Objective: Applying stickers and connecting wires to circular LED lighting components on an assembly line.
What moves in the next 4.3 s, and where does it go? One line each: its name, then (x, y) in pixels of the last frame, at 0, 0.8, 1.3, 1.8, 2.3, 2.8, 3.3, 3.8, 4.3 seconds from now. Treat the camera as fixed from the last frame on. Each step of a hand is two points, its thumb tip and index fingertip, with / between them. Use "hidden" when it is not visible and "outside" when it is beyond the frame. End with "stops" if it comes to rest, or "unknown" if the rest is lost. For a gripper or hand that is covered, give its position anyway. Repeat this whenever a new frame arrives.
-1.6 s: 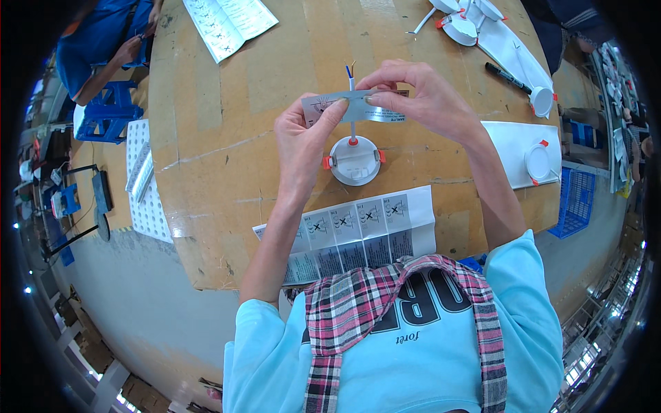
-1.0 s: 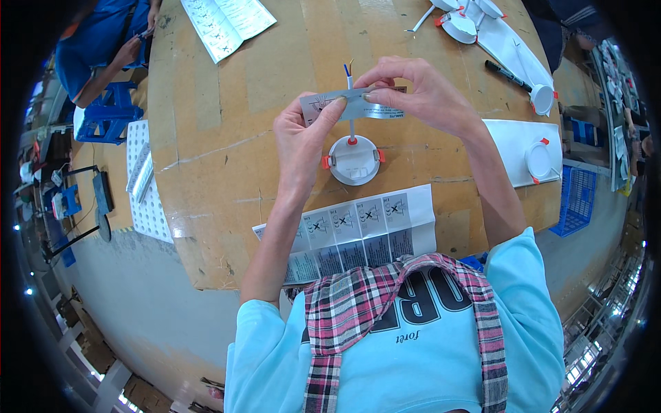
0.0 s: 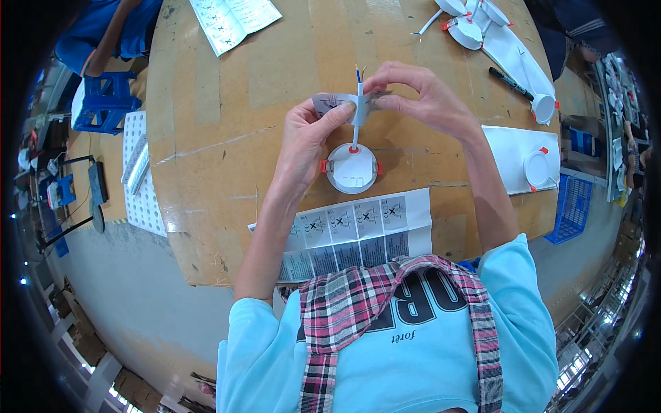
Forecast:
white round LED downlight with cable and red clips: (352, 168) (355, 166) (363, 159) (373, 164) (381, 171) (388, 163) stops
silver printed sticker label: (353, 107) (363, 107) (389, 97) (402, 94) (409, 108) (400, 96) (395, 93) (394, 99) (393, 99)
left hand: (346, 109)/(349, 103) (364, 109)/(357, 96) (373, 132)/(368, 128) (382, 138)/(378, 131) (385, 147)/(386, 142) (391, 138)/(385, 134) (390, 134)/(384, 131) (391, 138)/(387, 134) (394, 139)/(388, 134)
right hand: (379, 105)/(367, 92) (381, 100)/(382, 94) (410, 93)/(409, 88) (418, 117)/(409, 115) (421, 125)/(414, 124) (419, 113)/(442, 87) (420, 110)/(421, 98) (421, 108)/(417, 99) (422, 108)/(448, 84)

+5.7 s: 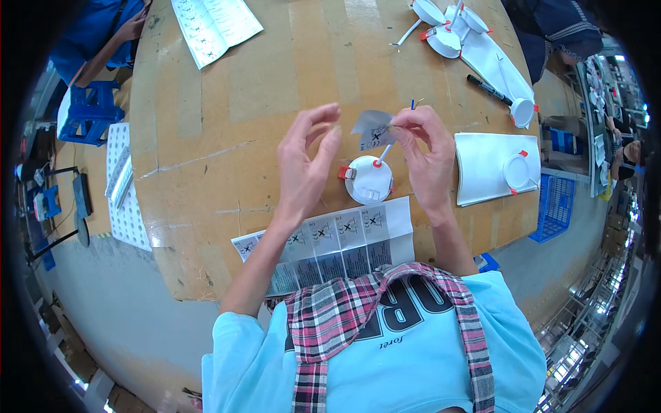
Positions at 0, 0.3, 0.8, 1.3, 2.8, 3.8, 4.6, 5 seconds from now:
white round LED downlight with cable and red clips: (369, 180) (367, 180) (367, 180) (364, 180) hidden (367, 180) (367, 179) (379, 159)
silver printed sticker label: (374, 130) (375, 128) (368, 125) (370, 124) (371, 123) (371, 123) (374, 126) (379, 112)
left hand: (341, 135)/(338, 116) (358, 124)/(363, 100) (352, 118)/(358, 106) (357, 120)/(362, 108) (339, 109)/(361, 101) (354, 105)/(361, 116) (366, 104)/(364, 114) (364, 96)/(365, 106)
right hand: (392, 128)/(397, 122) (388, 126)/(395, 120) (383, 121)/(390, 117) (383, 118)/(390, 115) unknown

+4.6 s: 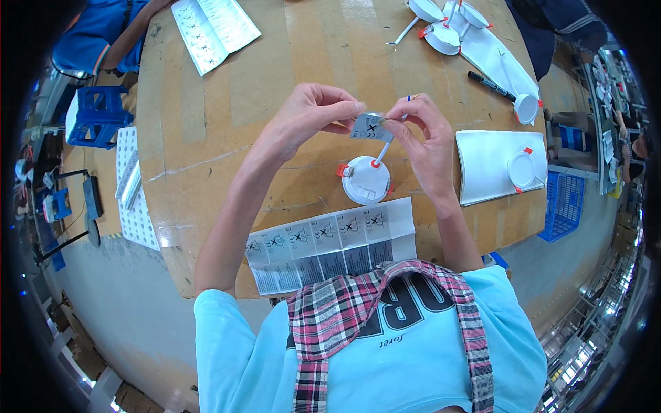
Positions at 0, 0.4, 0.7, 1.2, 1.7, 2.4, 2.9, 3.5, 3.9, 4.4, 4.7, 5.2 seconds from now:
white round LED downlight with cable and red clips: (366, 180) (377, 159) (375, 160) (375, 158) (376, 159) (376, 168) (374, 163) (373, 172) (371, 177) (378, 196) (368, 172) (362, 180)
silver printed sticker label: (372, 127) (376, 112) (376, 114) (374, 123) (385, 121) (398, 130) (397, 128) (403, 134) (409, 141) (416, 144) (399, 121) (391, 126)
left hand: (363, 105)/(362, 115) (360, 97)/(362, 107) (365, 102)/(364, 113) (378, 108)/(374, 118) (383, 103)/(375, 106) (394, 107)/(386, 105) (377, 92)/(384, 108) (398, 122)/(396, 123) (402, 119)/(400, 115) (398, 116)/(396, 114) (393, 113)/(394, 111) (380, 117)/(381, 119)
right hand: (385, 124)/(391, 117) (392, 123)/(401, 91) (381, 120)/(380, 102) (385, 130)/(392, 122) (396, 141)/(401, 132) (415, 155)/(420, 144) (412, 142)/(417, 132) (414, 156)/(419, 146) (423, 161)/(425, 150) (432, 165)/(434, 151) (414, 125)/(415, 117) (407, 123)/(401, 104)

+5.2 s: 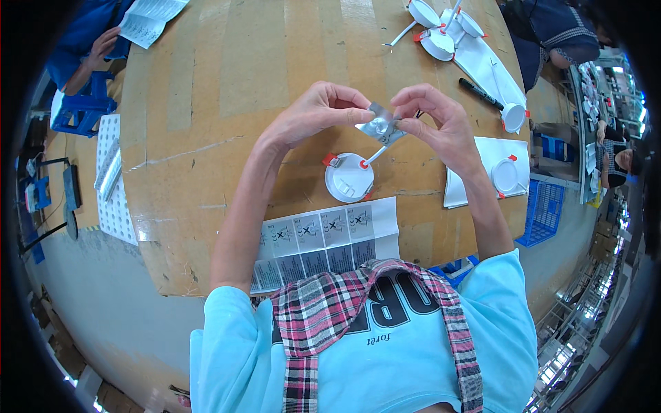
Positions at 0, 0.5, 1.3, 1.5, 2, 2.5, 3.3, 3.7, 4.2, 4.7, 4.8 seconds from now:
white round LED downlight with cable and red clips: (349, 178) (351, 174) (348, 176) (347, 174) (343, 174) (347, 173) (323, 153) (325, 152) (343, 158) (348, 160) (349, 158)
silver printed sticker label: (381, 125) (383, 124) (378, 121) (378, 119) (376, 120) (377, 119) (368, 107) (364, 104) (351, 104) (354, 101) (357, 100)
left hand: (371, 115)/(371, 118) (375, 107)/(380, 107) (369, 107)/(376, 104) (369, 105)/(375, 103) (367, 101)/(371, 100) (367, 105)/(372, 103) (355, 98)/(364, 96) (349, 89)/(359, 88) (329, 94)/(335, 88) (331, 92)/(338, 87) (338, 93)/(343, 88)
right hand: (398, 122)/(394, 103) (388, 113)/(384, 86) (385, 112)/(384, 84) (387, 115)/(382, 89) (387, 120)/(380, 88) (386, 109)/(383, 76) (388, 129)/(360, 107) (396, 114)/(409, 85) (355, 129)/(366, 81) (366, 108)/(378, 80) (358, 104)/(365, 86)

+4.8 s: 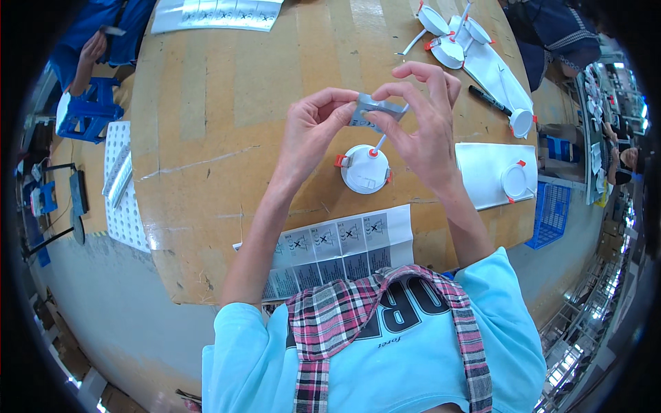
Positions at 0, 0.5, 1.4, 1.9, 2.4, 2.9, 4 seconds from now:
right hand: (374, 116)/(381, 98) (378, 142)/(383, 136) (377, 116)/(381, 79) (379, 111)/(385, 74) (378, 110)/(384, 74) (378, 110)/(385, 74) (378, 117)/(384, 78)

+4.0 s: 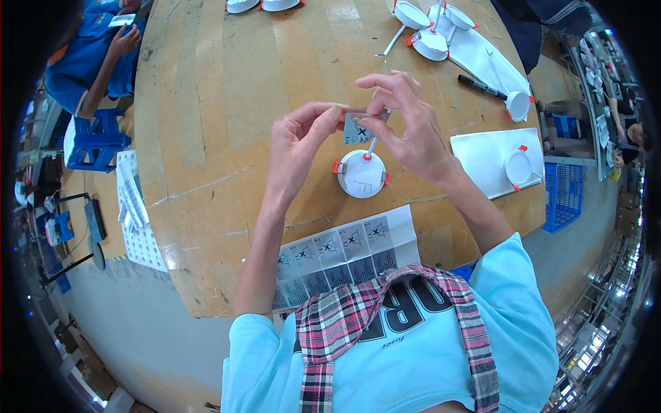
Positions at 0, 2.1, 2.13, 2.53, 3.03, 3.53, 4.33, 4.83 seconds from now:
silver printed sticker label: (360, 127) (364, 113) (364, 114) (366, 114) stops
left hand: (335, 112)/(346, 108) (355, 109)/(362, 105) (354, 108)/(361, 104) stops
right hand: (363, 123)/(361, 83) (376, 112)/(367, 82) (376, 112)/(368, 82) (376, 112)/(374, 79) stops

